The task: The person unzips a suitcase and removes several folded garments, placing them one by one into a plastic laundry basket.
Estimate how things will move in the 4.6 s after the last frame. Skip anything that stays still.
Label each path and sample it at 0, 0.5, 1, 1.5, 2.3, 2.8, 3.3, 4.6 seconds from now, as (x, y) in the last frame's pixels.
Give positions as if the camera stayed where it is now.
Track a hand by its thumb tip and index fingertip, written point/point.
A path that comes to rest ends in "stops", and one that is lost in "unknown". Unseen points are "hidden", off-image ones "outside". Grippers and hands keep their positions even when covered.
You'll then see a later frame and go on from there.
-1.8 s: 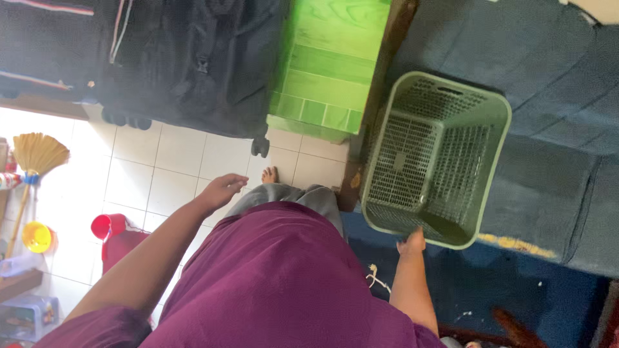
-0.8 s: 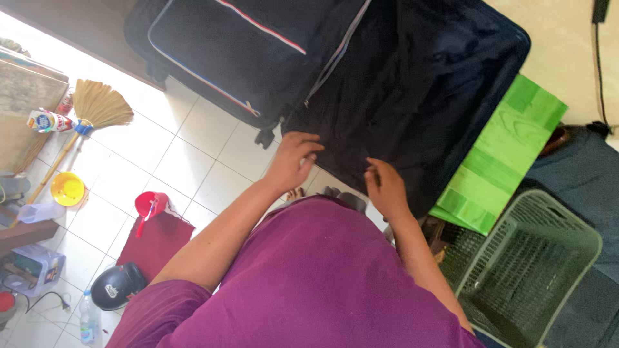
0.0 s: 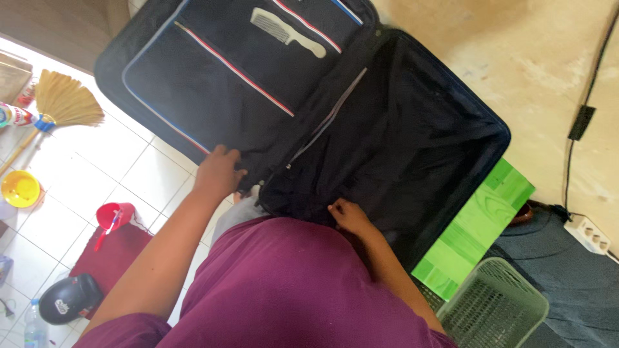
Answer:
dark navy suitcase: (309, 121) (343, 132) (335, 137) (337, 138) (340, 139) (343, 140) (337, 137) (348, 138)
left hand: (242, 173)/(235, 161) (247, 172)/(253, 171) (232, 165)/(239, 159) (238, 165)/(242, 157) (236, 173)/(236, 162) (234, 168)/(237, 161) (197, 133)/(197, 128) (201, 9)/(201, 2)
right hand: (328, 206)/(332, 208) (262, 162)/(266, 158) (241, 172)/(245, 165) (238, 165)/(246, 160) (235, 163)/(244, 164) (229, 160)/(246, 160) (231, 156)/(244, 150) (302, 142)/(338, 141)

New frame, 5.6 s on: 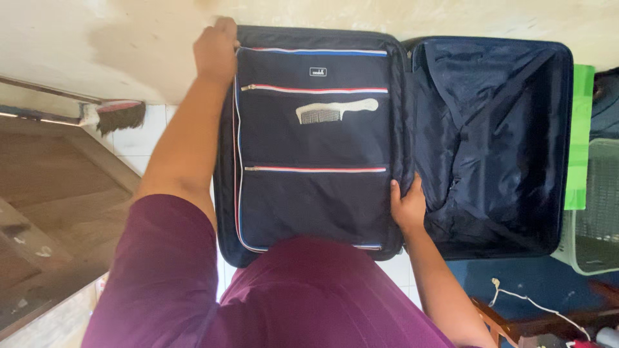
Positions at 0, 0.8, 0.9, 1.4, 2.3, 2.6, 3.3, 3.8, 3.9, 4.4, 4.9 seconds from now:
dark navy suitcase: (401, 145) (394, 151) (391, 148) (376, 147) (393, 155) (401, 164) (414, 165) (400, 148) (407, 158) (407, 158) (386, 152)
left hand: (233, 44)/(232, 32) (277, 46)/(277, 36) (304, 48)/(303, 38) (389, 46)/(392, 39) (273, 215)/(252, 188) (272, 222)/(261, 189) (420, 255)/(433, 222) (311, 242)/(309, 211) (315, 242)/(313, 215) (314, 245)/(309, 222) (306, 159)/(302, 150)
right hand: (394, 182)/(416, 170) (390, 182)/(413, 171) (390, 182)/(411, 171) (387, 181)/(407, 171) (389, 178)/(407, 170) (392, 185)/(413, 174) (470, 204)/(481, 196) (497, 213)/(525, 213) (479, 205)/(512, 202) (409, 203)/(422, 175) (409, 207)/(421, 193)

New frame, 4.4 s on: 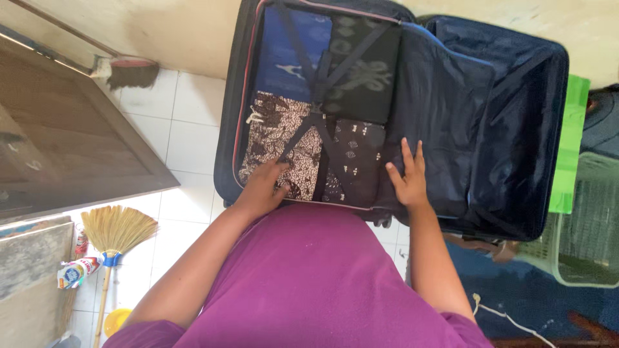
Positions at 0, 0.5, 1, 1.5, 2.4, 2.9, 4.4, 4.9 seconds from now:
dark navy suitcase: (392, 121) (376, 116) (365, 115) stops
left hand: (288, 187)/(287, 164) (299, 115)/(298, 109) (290, 109)/(303, 102) (292, 107)/(305, 102) (290, 104)/(301, 101) (286, 102)/(296, 98) (283, 102)/(293, 107) (285, 102)/(292, 108)
right hand: (388, 165)/(405, 139) (390, 173)/(405, 164) (382, 188)/(389, 184) (382, 189)/(388, 185) (378, 187)/(382, 183) stops

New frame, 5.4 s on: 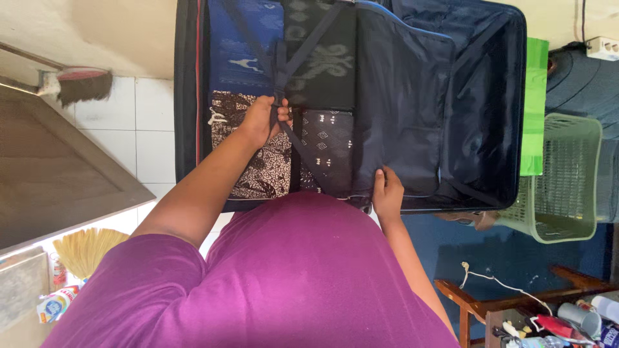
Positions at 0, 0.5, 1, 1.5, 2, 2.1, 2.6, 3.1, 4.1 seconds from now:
dark navy suitcase: (353, 102) (356, 99) (356, 99) (362, 101) (363, 105) (363, 107) (358, 105) (343, 111) (343, 111)
left hand: (272, 97)/(283, 103) (274, 99)/(282, 105) (288, 129)/(296, 135) (267, 115)/(287, 122) (263, 203)/(273, 217) (267, 220)/(266, 238) (283, 207)/(278, 212) (249, 216)/(255, 201) (252, 205)/(240, 214)
right hand: (380, 171)/(383, 167) (381, 172)/(383, 168) (378, 171)/(381, 167) (377, 165)/(378, 161) (364, 163)/(381, 137) (359, 157)/(369, 133) (310, 168)/(301, 146) (297, 163)/(295, 139) (344, 130)/(365, 124)

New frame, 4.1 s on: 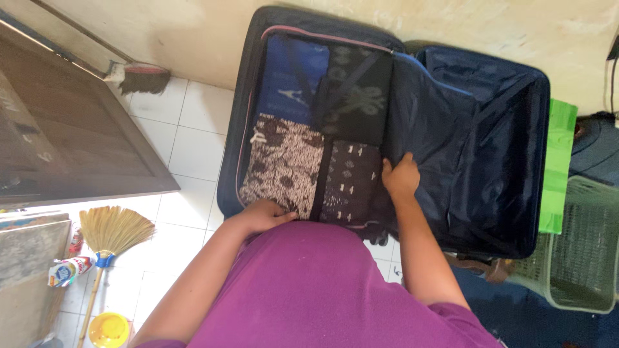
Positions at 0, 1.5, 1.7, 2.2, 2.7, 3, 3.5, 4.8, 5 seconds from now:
dark navy suitcase: (387, 140) (394, 128) (399, 131) (394, 125) (403, 131) (398, 129) stops
left hand: (294, 218)/(279, 225) (241, 165)/(233, 135) (241, 165)/(234, 135) (239, 164)/(232, 134) (241, 164)/(234, 132) (240, 162)/(234, 131) (241, 164)/(234, 132) (246, 160)/(237, 129) (248, 165)/(245, 138)
right hand: (386, 161)/(407, 158) (326, 32)/(337, 1) (320, 25)/(336, 3) (310, 53)/(321, 10) (324, 24)/(329, 1) (316, 45)/(333, 14) (318, 62)/(332, 37) (313, 174)/(320, 145) (331, 179)/(335, 158)

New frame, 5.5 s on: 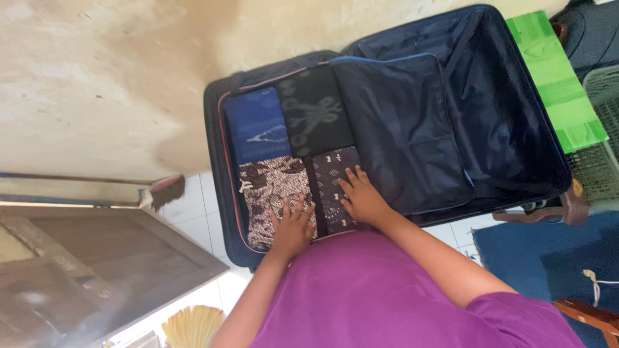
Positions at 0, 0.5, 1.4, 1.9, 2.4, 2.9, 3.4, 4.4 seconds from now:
folded black garment with grey pattern: (315, 110) (315, 110) (315, 110) (296, 108) (269, 115) (219, 192) (242, 194) (269, 171)
left hand: (314, 225)/(313, 205) (311, 222)/(304, 204) (315, 229)/(305, 205) (310, 222)/(313, 205) (241, 170)/(266, 163) (256, 166)/(267, 147) (247, 164)/(265, 142) (174, 140)/(203, 117)
right hand: (343, 201)/(339, 178) (343, 207)/(335, 189) (310, 132)/(321, 113) (322, 113)/(331, 104) (319, 147)/(329, 130) (253, 230)/(232, 197) (262, 165)/(264, 121) (320, 183)/(319, 163)

